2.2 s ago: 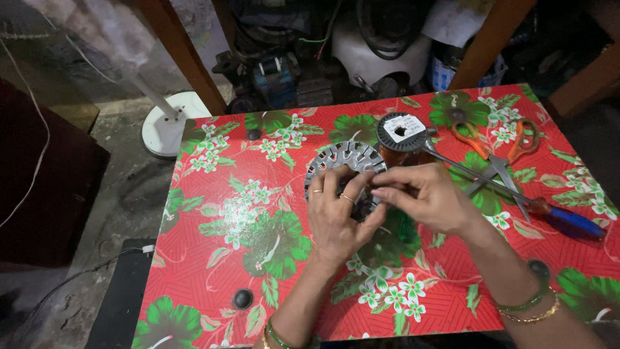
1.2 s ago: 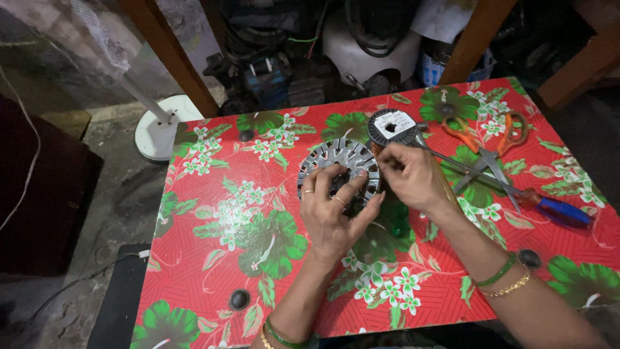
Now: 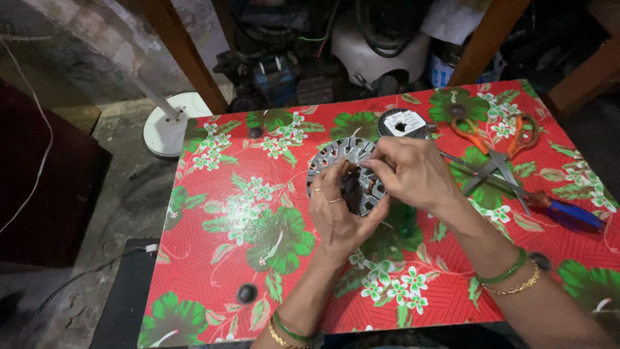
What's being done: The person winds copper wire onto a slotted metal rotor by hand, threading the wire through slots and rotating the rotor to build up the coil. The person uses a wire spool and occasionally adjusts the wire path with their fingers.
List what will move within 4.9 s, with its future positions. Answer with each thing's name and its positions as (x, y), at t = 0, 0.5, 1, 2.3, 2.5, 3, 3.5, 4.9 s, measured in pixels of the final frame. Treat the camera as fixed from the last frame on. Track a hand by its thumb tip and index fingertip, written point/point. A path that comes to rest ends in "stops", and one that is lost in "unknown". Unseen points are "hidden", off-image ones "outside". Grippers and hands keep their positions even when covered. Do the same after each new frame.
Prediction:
thin copper wire: (362, 162) (379, 182) (388, 172) (384, 144) (394, 145) (364, 165) (384, 186) (387, 145)
left hand: (386, 196)/(342, 161) (388, 197)/(374, 170) (392, 196)/(382, 170) (392, 195)/(377, 172) (393, 195)/(378, 173) (390, 195)/(351, 167) (390, 199)/(383, 168) (394, 196)/(383, 170)
right hand: (367, 164)/(377, 160) (387, 186)/(390, 180) (394, 178)/(395, 176) (388, 145)/(399, 154) (395, 145)/(402, 152) (369, 170)/(378, 167) (390, 192)/(394, 189) (391, 148)/(397, 158)

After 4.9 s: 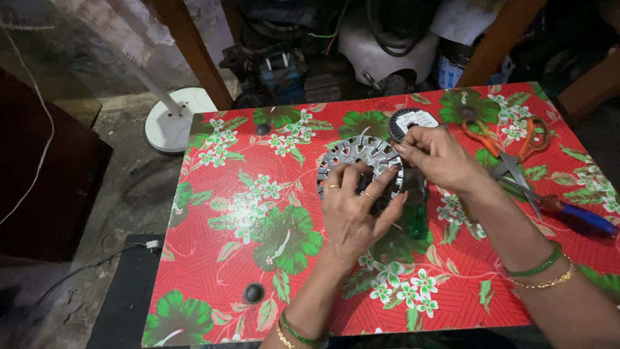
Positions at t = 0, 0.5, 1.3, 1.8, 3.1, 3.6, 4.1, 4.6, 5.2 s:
thin copper wire: (393, 145) (391, 144) (376, 155) (378, 190) (398, 151) (398, 147) (372, 169) (404, 174) (402, 163)
left hand: (402, 196)/(391, 170) (400, 196)/(389, 171) (400, 196)/(366, 155) (399, 204)/(381, 161) (400, 195)/(381, 169) (403, 197)/(390, 170) (400, 198)/(364, 160) (400, 197)/(386, 173) (401, 196)/(387, 175)
right hand: (398, 148)/(403, 159) (395, 146)/(406, 155) (381, 154)/(396, 153) (384, 194)/(394, 190) (400, 152)/(403, 158) (400, 149)/(410, 157) (379, 175)/(386, 169) (410, 180)/(416, 180) (404, 174)/(403, 175)

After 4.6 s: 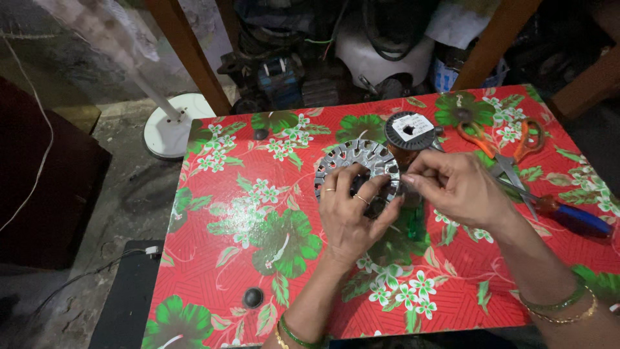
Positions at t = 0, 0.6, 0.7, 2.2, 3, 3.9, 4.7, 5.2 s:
thin copper wire: (402, 176) (400, 166) (399, 163) (395, 183) (396, 164) (393, 152) (394, 155) (395, 159)
right hand: (408, 182)/(413, 182) (402, 176)/(401, 178) (402, 171)/(402, 173) (404, 187)/(405, 186) (398, 170)/(394, 170) (395, 155)/(402, 158) (404, 161)/(396, 154) (405, 163)/(400, 153)

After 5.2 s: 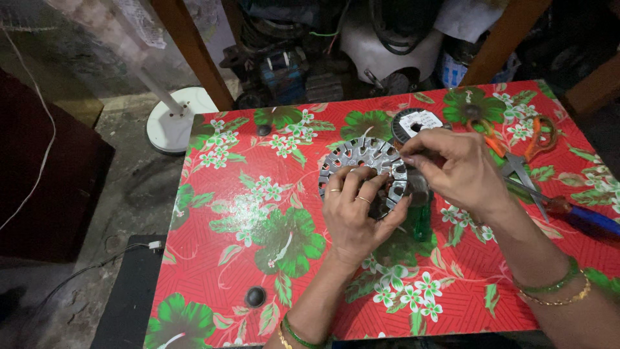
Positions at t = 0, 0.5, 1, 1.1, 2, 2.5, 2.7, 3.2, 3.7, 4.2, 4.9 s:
thin copper wire: (401, 156) (384, 171) (398, 181) (398, 180) (404, 179) (401, 173) (401, 163) (392, 144) (398, 156) (395, 155) (392, 187)
left hand: (405, 198)/(385, 176) (402, 199)/(376, 174) (404, 199)/(391, 176) (403, 199)/(390, 176) (399, 195)/(388, 174) (399, 196)/(382, 175) (400, 195)/(376, 160) (398, 198)/(386, 174) stops
right hand: (411, 160)/(406, 150) (392, 174)/(389, 164) (409, 183)/(408, 178) (408, 183)/(409, 177) (413, 181)/(413, 181) (402, 180)/(399, 177) (398, 174)/(393, 168) (396, 149)/(401, 155) (404, 157)/(410, 152) (400, 156)/(408, 152) (398, 191)/(406, 185)

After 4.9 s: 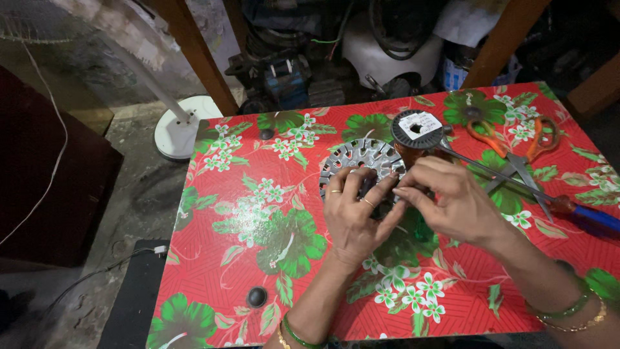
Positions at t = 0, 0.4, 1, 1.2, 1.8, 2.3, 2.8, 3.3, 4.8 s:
thin copper wire: (394, 189) (407, 182) (409, 188) (410, 178) (404, 163) (401, 149) (378, 166) (398, 184) (412, 173)
left hand: (401, 202)/(392, 175) (403, 200)/(392, 176) (404, 199)/(393, 177) (405, 198)/(393, 177) (402, 199)/(376, 170) (405, 200)/(383, 175) (401, 204)/(377, 174) (404, 201)/(394, 175) (403, 200)/(392, 177)
right hand: (400, 193)/(408, 187) (415, 186)/(416, 184) (411, 191)/(411, 191) (416, 184)/(413, 184) (402, 166)/(401, 166) (406, 151)/(415, 151) (383, 167)/(396, 162) (407, 189)/(403, 183) (426, 173)/(413, 182)

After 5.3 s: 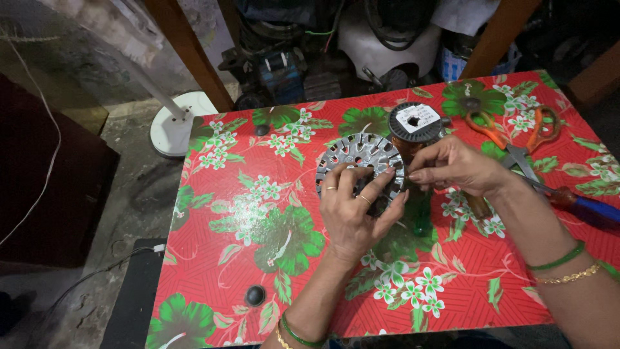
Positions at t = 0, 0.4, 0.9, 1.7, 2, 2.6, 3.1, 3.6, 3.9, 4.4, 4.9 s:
thin copper wire: (409, 174) (410, 169) (397, 150) (399, 146) (401, 151) (400, 150) (397, 155) (377, 179) (405, 186) (400, 170) (398, 167)
left hand: (401, 194)/(390, 171) (401, 196)/(389, 171) (403, 196)/(392, 173) (404, 199)/(392, 175) (406, 199)/(392, 174) (404, 199)/(391, 174) (404, 198)/(391, 173) (403, 196)/(361, 168) (404, 197)/(396, 172) (405, 196)/(380, 168) (404, 199)/(379, 161)
right hand: (416, 178)/(410, 178) (418, 171)/(414, 178) (401, 159)/(392, 161) (402, 148)/(413, 154) (406, 153)/(412, 158) (407, 153)/(410, 151) (403, 155)/(412, 154) (381, 179)/(387, 173) (413, 194)/(412, 182) (403, 177)/(410, 151) (400, 173)/(403, 152)

